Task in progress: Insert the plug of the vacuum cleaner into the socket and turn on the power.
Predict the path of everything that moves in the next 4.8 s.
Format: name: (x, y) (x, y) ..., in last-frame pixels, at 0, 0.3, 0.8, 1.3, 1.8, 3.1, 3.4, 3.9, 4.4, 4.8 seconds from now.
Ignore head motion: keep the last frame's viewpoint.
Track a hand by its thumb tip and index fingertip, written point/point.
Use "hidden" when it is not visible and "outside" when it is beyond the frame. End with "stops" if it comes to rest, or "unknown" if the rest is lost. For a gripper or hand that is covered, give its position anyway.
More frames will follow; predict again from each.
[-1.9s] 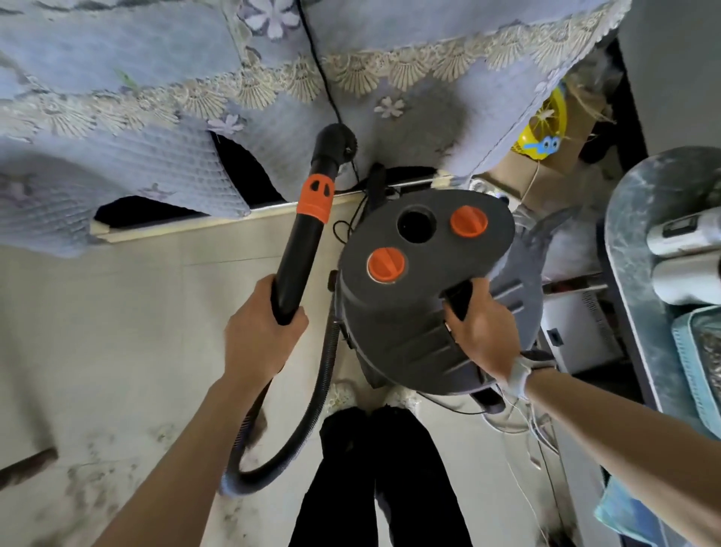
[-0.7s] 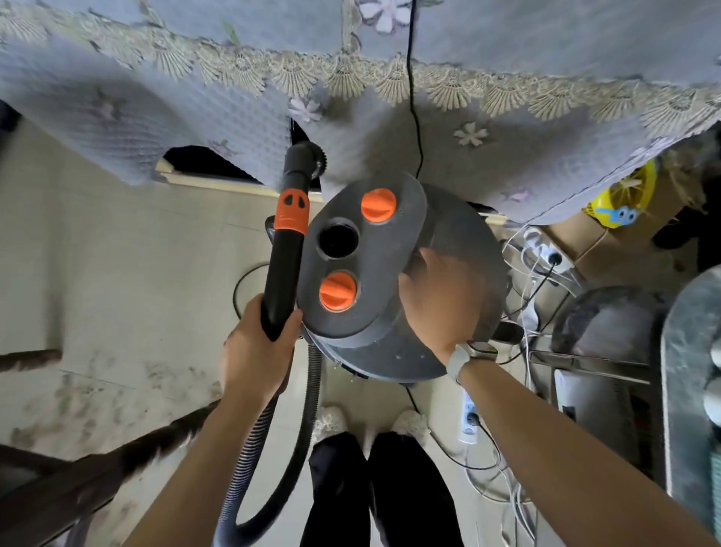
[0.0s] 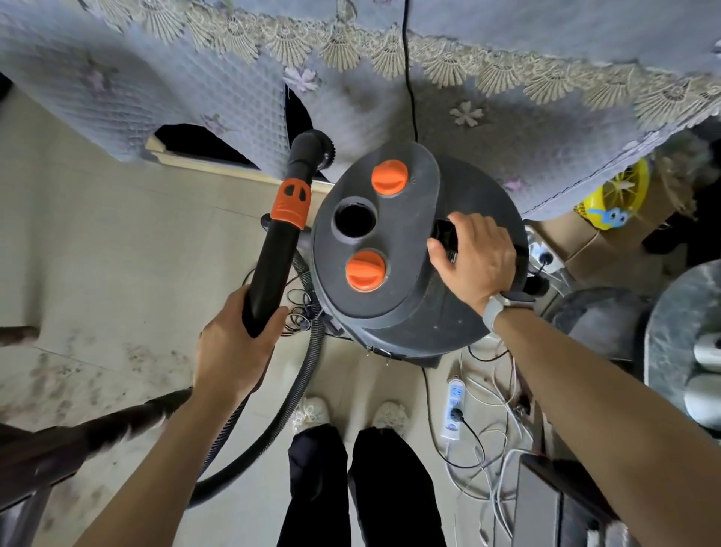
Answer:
grey canister vacuum cleaner: (415, 254) (418, 256) (415, 258) (424, 253) (437, 215) (431, 199) (422, 202) stops
black and orange vacuum hose wand: (285, 228) (289, 252) (250, 244) (326, 222) (351, 183) (337, 190) (323, 219) (251, 287) (208, 306) (259, 266)
left hand: (283, 304)/(262, 289) (288, 334)/(268, 320) (252, 329)/(238, 316) (337, 293)/(314, 284) (379, 249)/(348, 243) (364, 255)/(337, 246) (338, 305)/(313, 280) (266, 354)/(255, 339) (230, 342)/(216, 330) (281, 297)/(267, 288)
right hand: (434, 234)/(456, 220) (438, 253)/(456, 222) (364, 304)/(395, 252) (470, 257)/(520, 235) (497, 210)/(532, 178) (448, 190)/(509, 181) (385, 213)/(393, 224) (245, 228)/(245, 244) (391, 215)/(392, 198) (392, 209)/(384, 195)

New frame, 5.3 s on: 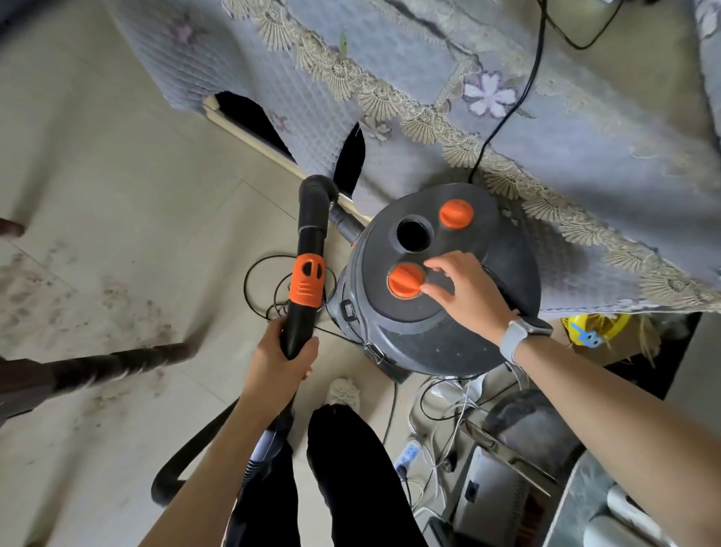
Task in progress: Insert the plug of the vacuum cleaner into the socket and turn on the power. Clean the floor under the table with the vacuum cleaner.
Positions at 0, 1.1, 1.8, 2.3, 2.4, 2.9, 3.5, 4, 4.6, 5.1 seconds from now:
black and orange vacuum hose wand: (304, 301) (310, 296) (316, 292) (325, 283) (327, 283) (318, 282) (224, 411) outside outside outside
left hand: (314, 337)/(304, 323) (321, 332)/(311, 320) (326, 328)/(317, 313) (336, 316)/(327, 305) (338, 317)/(329, 305) (328, 318)/(319, 308) (256, 448)/(241, 438) outside outside outside
right hand: (421, 285)/(427, 265) (396, 265)/(417, 279) (461, 218)/(473, 215) (454, 209)/(476, 207) (452, 209)/(476, 208) (454, 215)/(471, 217) (210, 352)/(217, 361) outside outside outside

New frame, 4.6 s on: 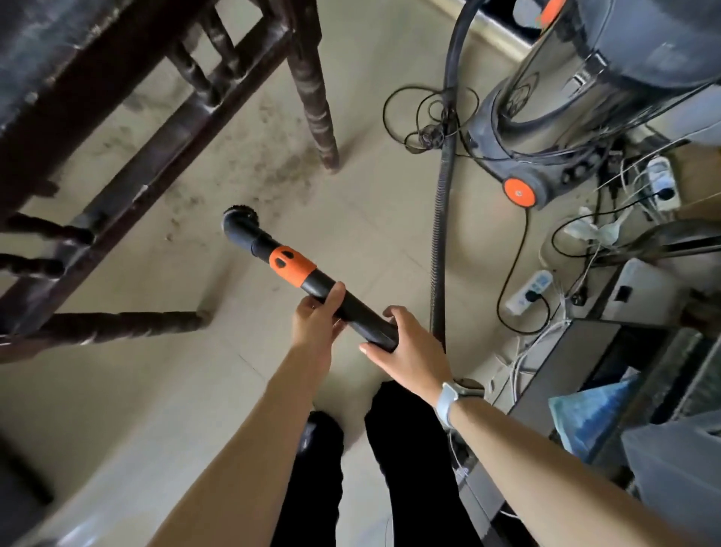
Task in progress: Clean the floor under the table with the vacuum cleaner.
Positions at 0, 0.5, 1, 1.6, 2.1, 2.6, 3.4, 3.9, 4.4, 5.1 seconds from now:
black and orange vacuum hose wand: (312, 281) (267, 319) (284, 353) (253, 311) (240, 308) (275, 327) (300, 336) (330, 329) (301, 330) (283, 333)
left hand: (341, 286)/(340, 293) (281, 320)/(283, 322) (295, 355)/(295, 356) (261, 309)/(260, 314) (247, 305)/(245, 310) (270, 320)/(270, 320) (286, 327)/(291, 329) (320, 318)/(322, 323) (289, 320)/(295, 322) (267, 325)/(270, 323)
right hand: (360, 341)/(382, 312) (307, 355)/(316, 344) (316, 372)/(317, 362) (283, 328)/(283, 322) (259, 323)/(259, 318) (291, 341)/(298, 334) (300, 346)/(308, 341) (331, 337)/(340, 333) (303, 340)/(309, 335) (295, 349)/(307, 342)

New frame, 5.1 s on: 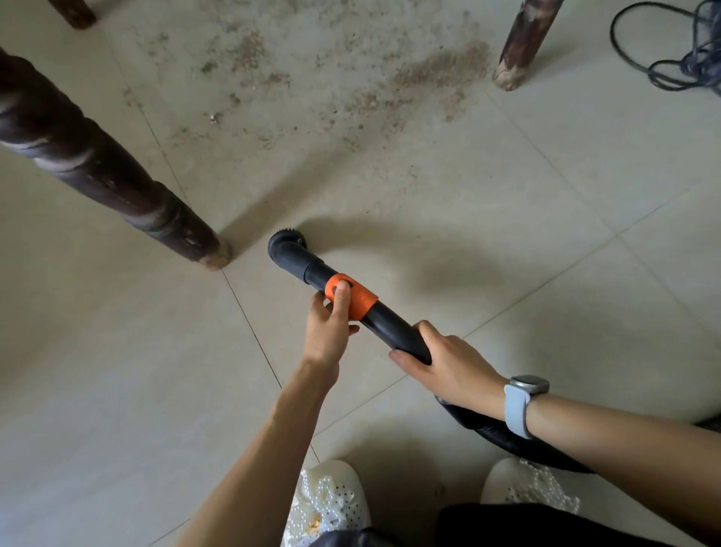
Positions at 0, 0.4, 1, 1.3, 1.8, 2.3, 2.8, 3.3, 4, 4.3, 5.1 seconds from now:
black and orange vacuum hose wand: (368, 310) (350, 284) (347, 289) (332, 252) (341, 278) (307, 333) (450, 279) (473, 238) (355, 244) (500, 236) (620, 210)
left hand: (343, 281)/(343, 286) (325, 256)/(323, 264) (321, 259)/(323, 269) (307, 224)/(311, 239) (315, 253)/(321, 265) (273, 315)/(282, 319) (420, 254)/(418, 261) (455, 210)/(456, 223) (323, 228)/(340, 239) (472, 221)/(474, 235) (599, 182)/(597, 199)
right hand: (391, 349)/(415, 344) (363, 321)/(393, 319) (360, 322)/(387, 323) (340, 282)/(367, 287) (355, 306)/(376, 314) (327, 356)/(359, 356) (466, 306)/(489, 322) (480, 266)/(497, 287) (372, 262)/(403, 270) (528, 253)/(554, 268) (639, 233)/(647, 255)

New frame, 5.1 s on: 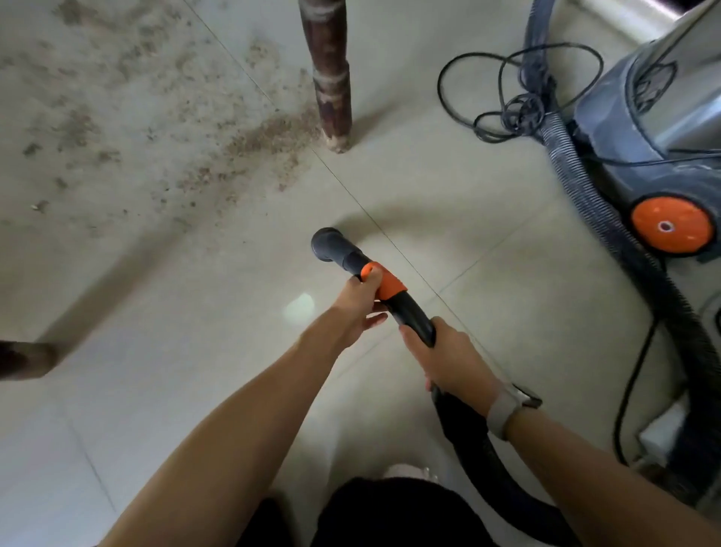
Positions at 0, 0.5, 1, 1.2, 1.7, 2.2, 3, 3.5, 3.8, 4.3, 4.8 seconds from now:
black and orange vacuum hose wand: (395, 297) (410, 332) (541, 425) (550, 382) (561, 372) (484, 290) (323, 175) (337, 160) (343, 188) (332, 220) (305, 253)
left hand: (379, 269)/(386, 280) (397, 304)/(398, 309) (528, 387)/(524, 397) (541, 347)/(531, 357) (531, 341)/(511, 336) (377, 321)/(371, 279) (227, 293)/(209, 258) (226, 308)/(200, 271) (239, 316)/(206, 277) (250, 323)/(221, 277) (247, 326)/(200, 290)
right hand: (400, 326)/(417, 340) (404, 343)/(415, 362) (535, 436)/(546, 471) (540, 392)/(541, 426) (550, 378)/(552, 411) (475, 294)/(477, 320) (316, 179)/(325, 205) (328, 162)/(342, 190) (337, 195)/(348, 221) (324, 226)/(339, 249) (297, 262)/(315, 283)

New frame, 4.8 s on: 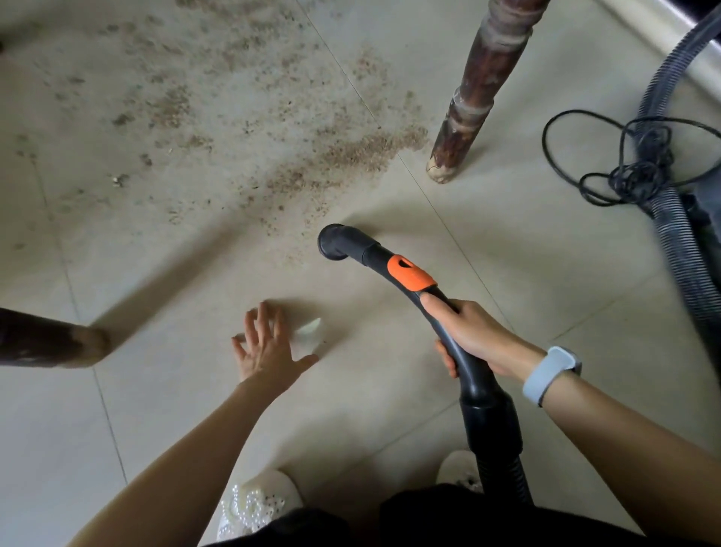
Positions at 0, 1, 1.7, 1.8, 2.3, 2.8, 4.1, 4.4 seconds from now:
black and orange vacuum hose wand: (426, 290) (316, 279) (299, 293) (309, 308) (364, 277) (413, 237) (368, 196) (362, 221)
left hand: (319, 350)/(274, 301) (292, 353)/(239, 310) (268, 361)/(215, 321) (267, 360)/(215, 321) (295, 343)/(252, 299) (304, 346)/(261, 299) stops
right hand: (416, 299)/(429, 325) (308, 290)/(338, 298) (294, 307)/(323, 312) (306, 322)/(335, 326) (359, 287)/(383, 301) (405, 241)/(419, 269) (358, 190)/(371, 228) (356, 221)/(375, 255)

